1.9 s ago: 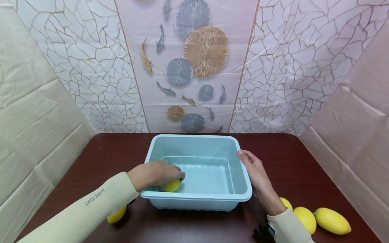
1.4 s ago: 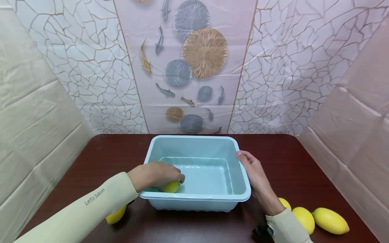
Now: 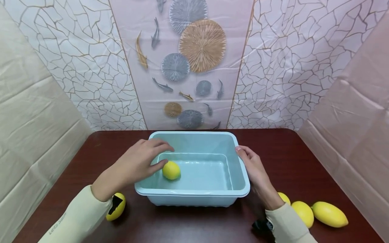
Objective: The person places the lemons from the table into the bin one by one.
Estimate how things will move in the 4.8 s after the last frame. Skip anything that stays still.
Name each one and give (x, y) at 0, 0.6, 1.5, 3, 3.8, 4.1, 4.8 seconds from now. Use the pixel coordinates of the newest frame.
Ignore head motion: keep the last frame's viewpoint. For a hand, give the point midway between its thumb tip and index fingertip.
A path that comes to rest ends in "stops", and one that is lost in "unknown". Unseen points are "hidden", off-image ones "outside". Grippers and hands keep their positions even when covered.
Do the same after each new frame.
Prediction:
left hand: (174, 156) (159, 149) (152, 151) (154, 154) stops
right hand: (239, 146) (239, 146) (239, 146) (239, 147) (240, 147) (241, 148) (254, 154)

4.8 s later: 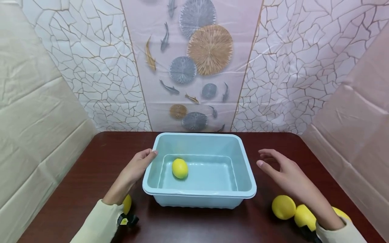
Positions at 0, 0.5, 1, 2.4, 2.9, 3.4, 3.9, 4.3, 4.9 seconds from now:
yellow lemon: (283, 207) (283, 207) (283, 207) (282, 204) (283, 203) (279, 200) (280, 200) (281, 195) (287, 186)
right hand: (260, 156) (272, 178) (277, 196) (280, 205) (280, 207) (276, 202) (273, 200) (272, 194) (277, 184)

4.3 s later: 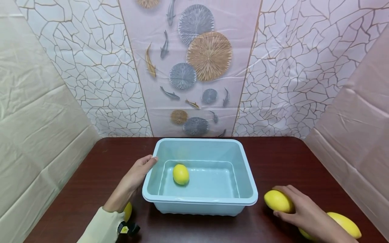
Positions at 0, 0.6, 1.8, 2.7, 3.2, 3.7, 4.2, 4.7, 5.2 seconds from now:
yellow lemon: (278, 202) (281, 192) (281, 179) (269, 171) (256, 168) (246, 167) (236, 169) (228, 169) (221, 170)
right hand: (274, 200) (279, 190) (280, 177) (270, 170) (256, 167) (248, 168) (238, 169) (230, 170) (223, 170)

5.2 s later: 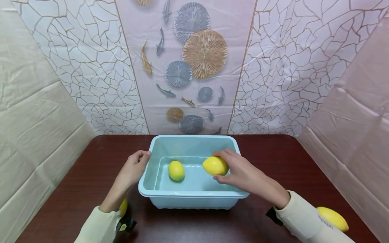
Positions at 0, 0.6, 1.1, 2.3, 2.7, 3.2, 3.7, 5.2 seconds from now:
yellow lemon: (216, 167) (213, 174) (212, 177) (214, 186) (216, 188) stops
right hand: (218, 167) (215, 175) (215, 177) (220, 183) (219, 182) (221, 185) (218, 188) (239, 170)

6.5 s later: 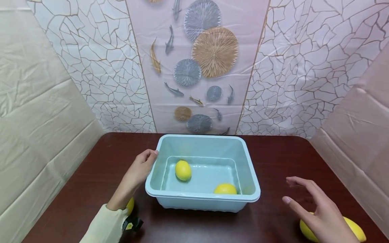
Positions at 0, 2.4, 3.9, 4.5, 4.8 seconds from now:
yellow lemon: (309, 229) hidden (296, 220) (301, 212) (301, 210)

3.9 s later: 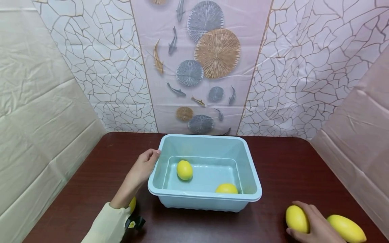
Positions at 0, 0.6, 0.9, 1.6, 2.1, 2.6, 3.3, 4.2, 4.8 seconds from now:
yellow lemon: (297, 220) (302, 212) (302, 210) (302, 206) (300, 201) (295, 191) (273, 171) (256, 163) (249, 162)
right hand: (292, 214) (296, 205) (296, 203) (299, 200) (297, 195) (290, 185) (269, 167) (254, 161) (246, 160)

